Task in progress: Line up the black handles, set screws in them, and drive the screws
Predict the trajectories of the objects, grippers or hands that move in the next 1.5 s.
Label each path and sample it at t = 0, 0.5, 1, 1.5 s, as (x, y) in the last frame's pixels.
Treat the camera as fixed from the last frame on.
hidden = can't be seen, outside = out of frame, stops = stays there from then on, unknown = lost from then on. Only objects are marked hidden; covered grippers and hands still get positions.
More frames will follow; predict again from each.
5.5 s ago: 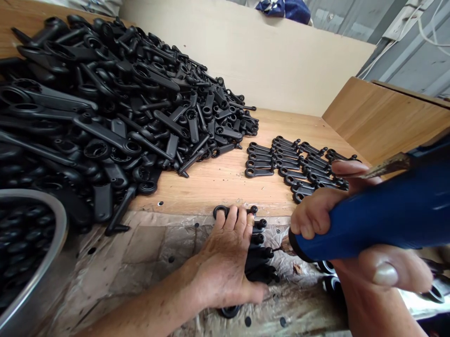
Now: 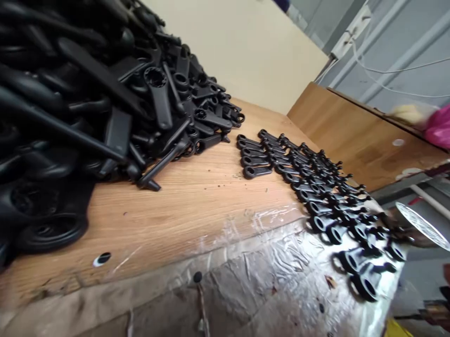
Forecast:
row of black handles: (348, 245) (348, 245) (348, 245) (330, 236)

